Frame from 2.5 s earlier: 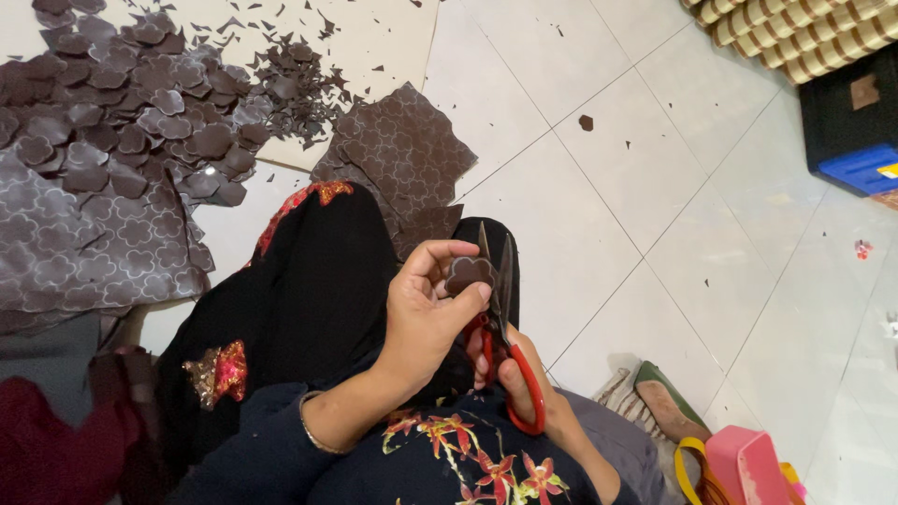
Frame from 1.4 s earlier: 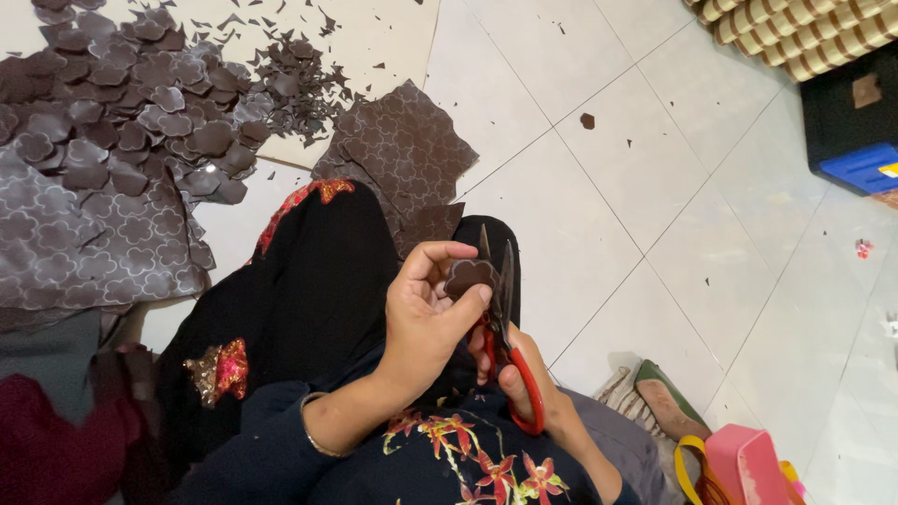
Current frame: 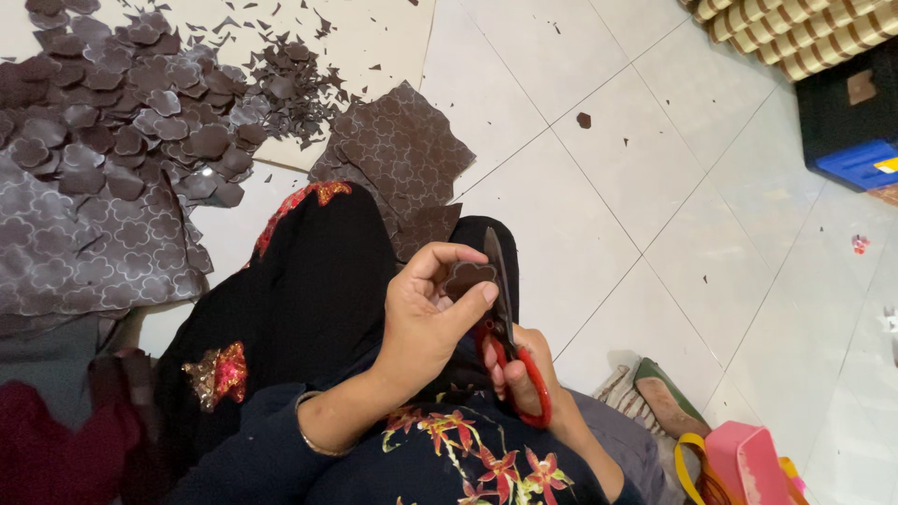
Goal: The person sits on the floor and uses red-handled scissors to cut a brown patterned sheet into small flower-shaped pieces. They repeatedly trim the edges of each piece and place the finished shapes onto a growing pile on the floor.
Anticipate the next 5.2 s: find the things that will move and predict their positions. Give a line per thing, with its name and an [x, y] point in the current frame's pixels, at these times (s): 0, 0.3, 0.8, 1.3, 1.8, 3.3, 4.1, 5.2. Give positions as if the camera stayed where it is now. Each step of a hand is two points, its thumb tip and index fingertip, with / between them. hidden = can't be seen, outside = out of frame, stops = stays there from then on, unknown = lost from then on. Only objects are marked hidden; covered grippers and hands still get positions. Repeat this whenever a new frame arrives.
red-handled scissors: [505, 325] [515, 309] [502, 321] [503, 322] [516, 303] [524, 310] [510, 321] [524, 321]
small brown flower-shaped piece: [470, 279] [471, 269] [468, 270] [469, 271] [450, 257] [463, 278] [474, 291] [468, 297]
left hand: [490, 289]/[482, 260] [488, 275]/[477, 257] [482, 275]/[467, 259] [484, 277]/[468, 261] [455, 262]/[472, 247] [462, 285]/[481, 274] [471, 299]/[474, 295] [460, 296]/[463, 305]
right hand: [518, 370]/[493, 362] [525, 362]/[481, 319] [513, 372]/[474, 335] [517, 373]/[486, 350] [514, 340]/[487, 312] [537, 356]/[497, 322] [539, 368]/[495, 348] [562, 374]/[511, 347]

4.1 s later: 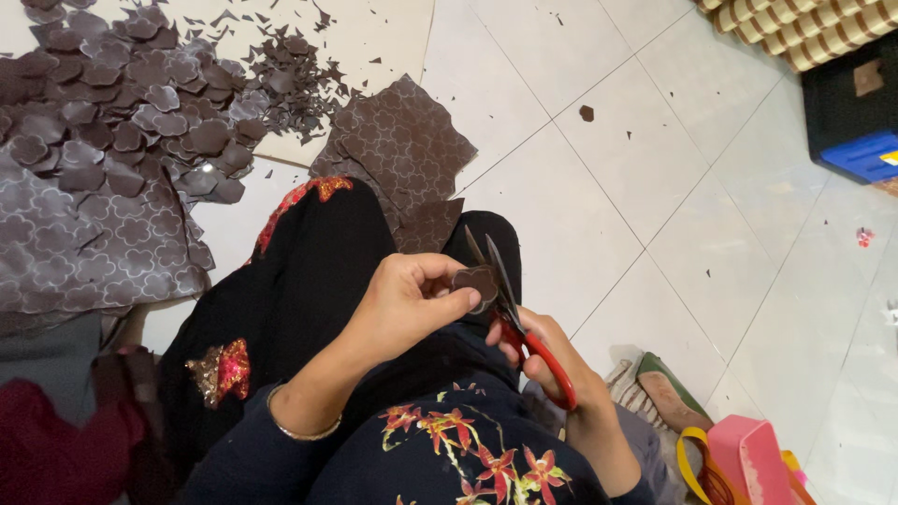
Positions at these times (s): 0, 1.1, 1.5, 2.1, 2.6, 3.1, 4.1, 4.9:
red-handled scissors: [511, 317] [524, 318] [520, 322] [519, 326] [516, 328] [518, 319] [515, 300] [538, 290]
small brown flower-shaped piece: [476, 288] [469, 294] [469, 300] [466, 302] [464, 304] [464, 295] hidden hidden
left hand: [473, 296]/[475, 292] [461, 293]/[464, 302] [463, 299]/[467, 301] [458, 298]/[461, 300] [459, 301]/[461, 303] [456, 291]/[458, 295] [366, 155]/[360, 127] [464, 251]/[501, 253]
right hand: [539, 365]/[495, 343] [562, 371]/[512, 343] [560, 377]/[516, 350] [559, 383]/[520, 355] [556, 383]/[519, 358] [549, 365]/[525, 352] [509, 324]/[517, 331] [522, 317]/[515, 309]

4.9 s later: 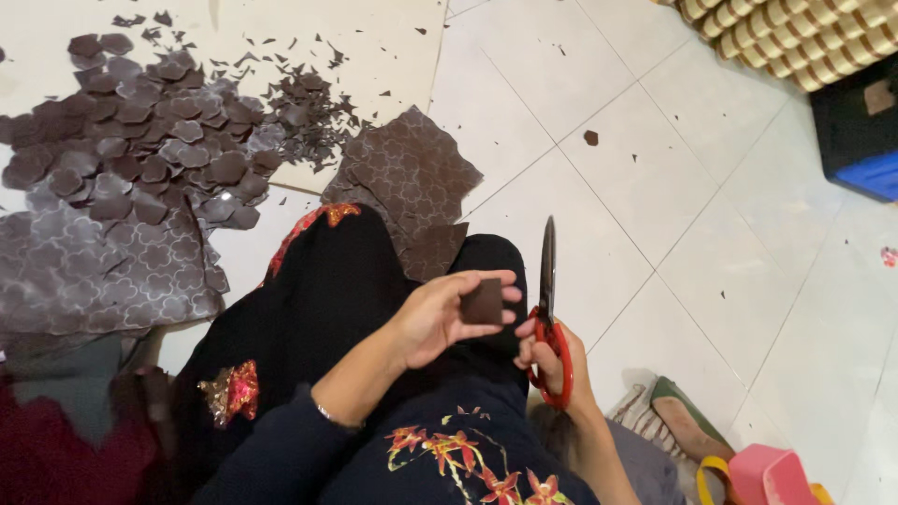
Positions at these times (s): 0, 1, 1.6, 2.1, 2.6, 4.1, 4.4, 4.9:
red-handled scissors: [546, 311] [598, 321] [575, 307] [503, 331] [495, 331] [510, 339] [506, 345] [505, 345]
small brown patterned piece: [481, 302] [526, 342] [500, 329] [477, 297] [472, 296] [474, 302] stops
left hand: [470, 275]/[507, 276] [517, 352]/[544, 324] [502, 316]/[508, 305] [483, 294]/[481, 276] [481, 296]/[472, 269] [488, 316]/[474, 274] [490, 318]/[478, 278] [489, 319]/[470, 261]
right hand: [531, 339]/[524, 331] [532, 351]/[541, 324] [530, 341]/[534, 314] [510, 383]/[479, 334] [519, 388]/[476, 350] [538, 398]/[488, 351] [539, 405]/[485, 361] [546, 407]/[486, 372]

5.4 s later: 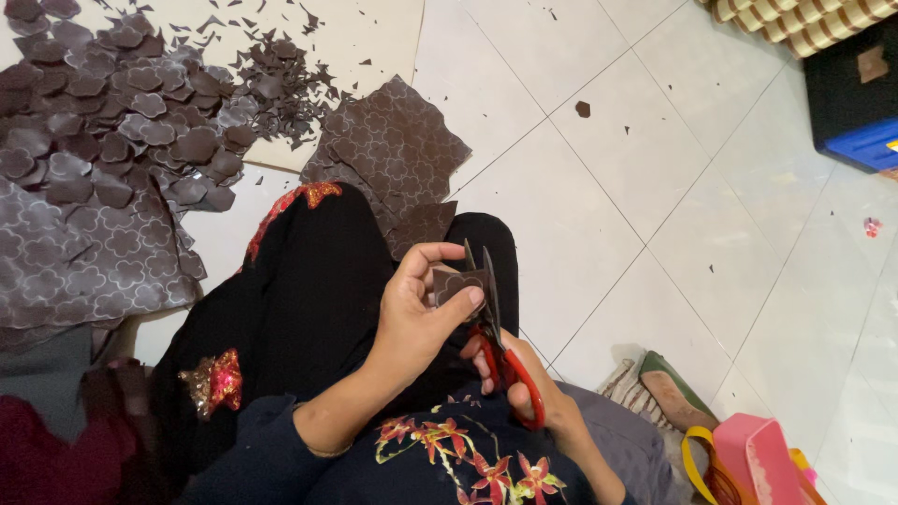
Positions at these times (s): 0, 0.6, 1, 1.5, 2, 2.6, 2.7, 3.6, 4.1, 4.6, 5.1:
red-handled scissors: [491, 325] [502, 336] [503, 338] [507, 346] [509, 350] [507, 338] stops
small brown patterned piece: [460, 288] [464, 297] [465, 301] [464, 308] [460, 303] [463, 288] [462, 287] [460, 281] [459, 285] stops
left hand: [477, 292]/[462, 254] [484, 313]/[464, 236] [485, 319]/[467, 236] [485, 329]/[474, 238] [477, 326]/[471, 237] [479, 308]/[458, 219] [480, 308]/[460, 221] [478, 301]/[460, 217] [476, 304]/[458, 215] stops
right hand: [533, 389]/[470, 354] [554, 402]/[482, 364] [560, 402]/[485, 370] [563, 407]/[506, 381] [551, 396]/[506, 378] [556, 400]/[503, 371] [557, 399]/[497, 369] [559, 398]/[497, 368] [559, 404]/[496, 376] [567, 403]/[506, 384] [562, 401]/[517, 388]

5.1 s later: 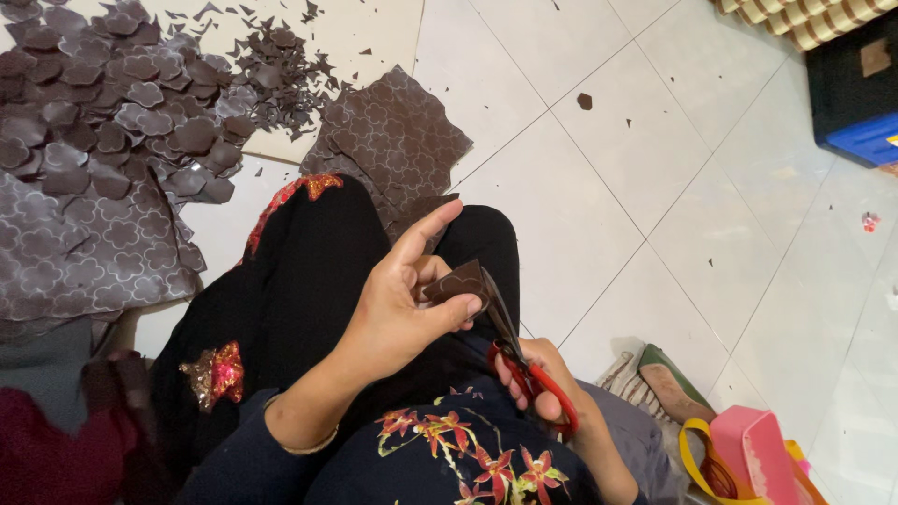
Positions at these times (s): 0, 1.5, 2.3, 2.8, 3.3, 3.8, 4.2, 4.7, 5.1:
red-handled scissors: [507, 337] [510, 330] [512, 324] [507, 322] [506, 323] [505, 323] [500, 320] [501, 315] [508, 318]
small brown patterned piece: [457, 285] [466, 284] [476, 276] [478, 282] [472, 283] [468, 279] [467, 276] [476, 274] [476, 279]
left hand: [474, 304]/[455, 206] [477, 303]/[466, 229] [481, 291]/[479, 283] [484, 297]/[478, 298] [480, 295]/[470, 304] [476, 289]/[466, 299] [478, 286]/[465, 296] [487, 282]/[481, 293] [485, 290]/[474, 299]
right hand: [561, 396]/[515, 381] [555, 381]/[509, 369] [555, 382]/[482, 343] [553, 381]/[486, 351] [564, 385]/[488, 355] [556, 377]/[502, 360] [552, 376]/[490, 357] [543, 375]/[491, 358] [558, 366]/[499, 356]

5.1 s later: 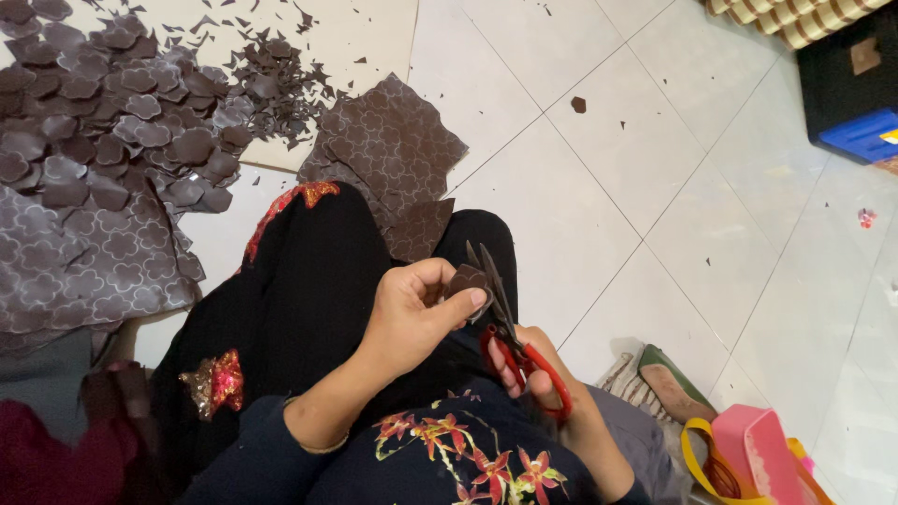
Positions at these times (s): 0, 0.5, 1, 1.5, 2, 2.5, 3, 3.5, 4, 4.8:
red-handled scissors: [502, 323] [519, 306] [502, 320] [499, 321] [499, 323] [495, 322] [497, 322] [521, 287] [490, 221] [453, 258]
small brown patterned piece: [470, 285] [460, 282] [467, 278] [464, 283] [464, 287] [463, 288] [462, 288] [464, 271] [440, 239] hidden
left hand: [479, 295]/[469, 304] [469, 288]/[459, 281] [468, 291]/[469, 289] [475, 293]/[473, 296] [478, 295]/[469, 304] [478, 291]/[467, 305] [477, 293]/[468, 305] [476, 273]/[473, 266] [459, 213]/[454, 218] [429, 183]/[426, 185]
right hand: [551, 369]/[495, 360] [558, 362]/[492, 337] [533, 383]/[479, 341] [540, 385]/[480, 349] [552, 384]/[491, 361] [544, 383]/[488, 361] [551, 381]/[494, 364] [502, 329]/[484, 307] [452, 213]/[453, 225] [433, 236]/[415, 260]

